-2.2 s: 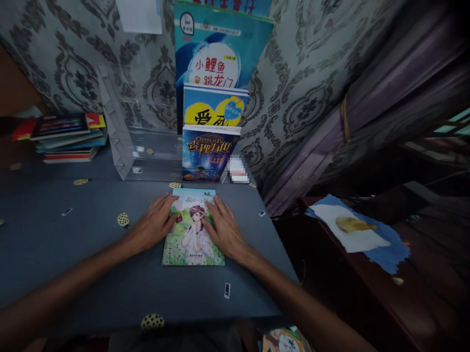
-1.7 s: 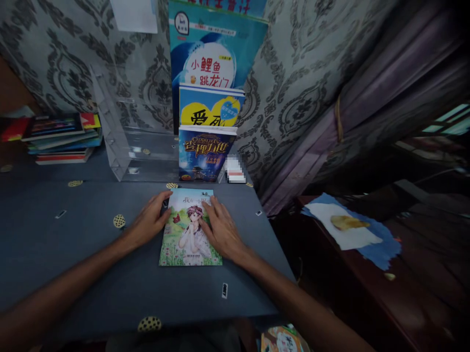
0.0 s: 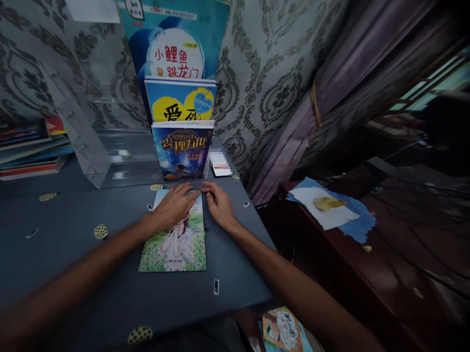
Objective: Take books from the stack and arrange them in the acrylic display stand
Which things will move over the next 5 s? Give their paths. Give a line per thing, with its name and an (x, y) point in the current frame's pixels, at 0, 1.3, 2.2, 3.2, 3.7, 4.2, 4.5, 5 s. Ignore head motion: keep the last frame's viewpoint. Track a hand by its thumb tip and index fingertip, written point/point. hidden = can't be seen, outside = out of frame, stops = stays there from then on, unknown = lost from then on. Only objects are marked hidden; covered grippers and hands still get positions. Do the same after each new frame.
light green book with girl on cover: (175, 230) (175, 230) (175, 230) (176, 228) (175, 224) (170, 196) (172, 200) (172, 202)
left hand: (194, 200)/(201, 192) (194, 252)/(205, 248) (186, 282)/(204, 275) (161, 211)/(154, 191) (159, 205)/(162, 199) (139, 184)/(147, 180) (151, 199)/(156, 196) (163, 216)/(158, 204)
right hand: (208, 194)/(201, 184) (204, 199)/(197, 193) (196, 212)/(192, 202) (187, 235)/(184, 213) (195, 215)/(198, 197) (202, 197)/(193, 190) (202, 205)/(195, 193) (203, 211)/(194, 194)

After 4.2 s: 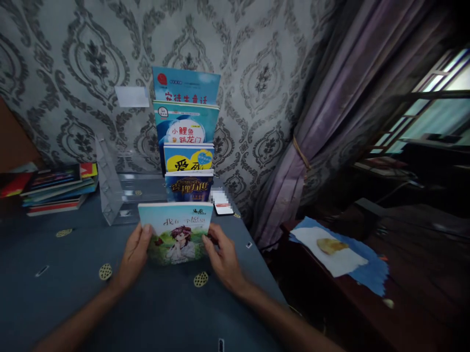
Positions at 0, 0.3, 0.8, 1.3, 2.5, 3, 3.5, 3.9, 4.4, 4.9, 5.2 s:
light green book with girl on cover: (176, 234) (177, 239) (176, 242) (175, 252) (183, 232) (188, 185) (188, 186) (190, 191) stops
left hand: (151, 222)/(156, 218) (159, 237)/(161, 234) (166, 255)/(162, 242) (159, 259)/(160, 247) (165, 239)/(162, 240) (169, 198)/(162, 200) (171, 198)/(167, 193) (172, 201)/(166, 192) (174, 203)/(166, 190) (173, 203)/(169, 194) (173, 203)/(169, 196)
right hand: (203, 236)/(196, 228) (204, 244)/(198, 231) (205, 250)/(197, 232) (206, 259)/(202, 240) (207, 241)/(200, 235) (209, 195)/(206, 193) (207, 197)/(204, 192) (207, 199)/(205, 197) (208, 200)/(205, 200) stops

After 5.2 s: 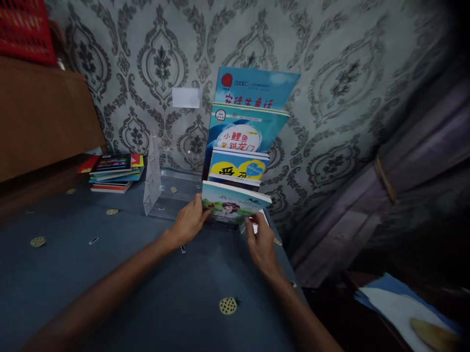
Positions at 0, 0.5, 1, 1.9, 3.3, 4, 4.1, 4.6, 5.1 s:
left hand: (208, 210)/(206, 202) (208, 211)/(205, 205) (207, 211)/(202, 208) (207, 210)/(201, 207) (208, 210)/(200, 206) (208, 211)/(199, 203) (207, 211)/(200, 204) (209, 200)/(204, 176) (208, 193)/(212, 174)
right hand: (247, 218)/(244, 217) (246, 219)/(244, 219) (247, 220)/(244, 211) (248, 220)/(243, 209) (247, 217)/(248, 198) (247, 219)/(250, 200) (247, 219)/(248, 202) (246, 221)/(248, 204) (258, 204)/(261, 183)

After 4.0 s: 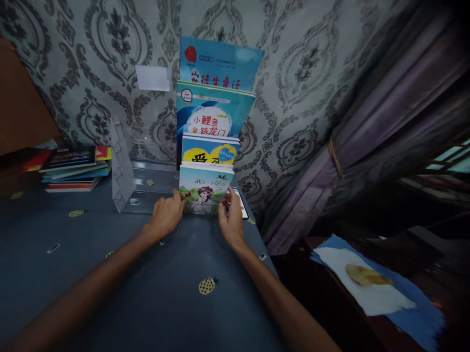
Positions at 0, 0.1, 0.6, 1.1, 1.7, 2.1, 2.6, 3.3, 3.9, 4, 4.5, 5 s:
left hand: (184, 200)/(176, 193) (184, 200)/(176, 195) (183, 189)/(176, 164) (182, 182)/(184, 162) (178, 181)/(176, 160) (179, 183)/(181, 182) (180, 185)/(182, 185) (183, 193)/(182, 187) (184, 198)/(179, 186) stops
right hand: (222, 204)/(224, 185) (222, 204)/(222, 187) (221, 206)/(222, 189) (229, 188)/(231, 167) (225, 178)/(220, 166) (227, 177)/(221, 168) (227, 178)/(222, 168) (223, 178)/(229, 173) (222, 179)/(229, 168) (221, 179)/(228, 168) (219, 181)/(229, 168) (219, 182)/(231, 167)

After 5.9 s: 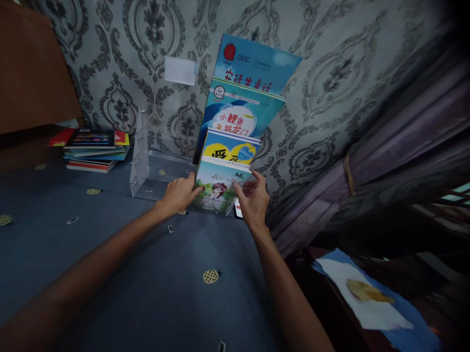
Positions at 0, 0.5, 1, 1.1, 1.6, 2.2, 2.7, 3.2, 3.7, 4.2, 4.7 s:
blue Earth book with black back cover: (91, 139) (91, 139) (91, 139) (91, 139) (93, 137) (89, 138) (84, 152) (84, 181) (94, 212) (97, 212) (122, 228)
left hand: (201, 188)/(193, 182) (201, 189)/(194, 181) (174, 192)/(175, 186) (152, 181)/(154, 179) (101, 147)/(96, 139) (88, 153)/(94, 150) (85, 171)/(88, 167) (82, 202)/(90, 194) (103, 231)/(106, 231) (90, 197)/(89, 192) unknown
right hand: (235, 184)/(249, 171) (236, 190)/(250, 176) (229, 216)/(233, 208) (221, 224)/(222, 218) (212, 230)/(208, 231) stops

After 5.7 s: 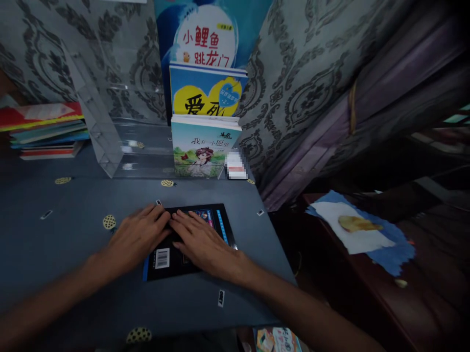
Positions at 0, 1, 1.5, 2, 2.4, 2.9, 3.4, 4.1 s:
blue Earth book with black back cover: (189, 241) (188, 240) (188, 240) (188, 243) (193, 245) (193, 242) (195, 223) (179, 221)
left hand: (168, 226)/(166, 225) (155, 230)/(157, 220) (151, 236)/(150, 231) (156, 245)/(163, 239) (174, 281)/(177, 245) (157, 274)/(176, 261) (144, 246)/(161, 241) (150, 216)/(144, 233)
right hand: (174, 244)/(166, 222) (214, 218)/(208, 212) (218, 227)/(210, 220) (231, 267)/(222, 257) (224, 289)/(221, 263) (236, 268)/(227, 247) (223, 222)/(222, 210) (209, 198)/(211, 206)

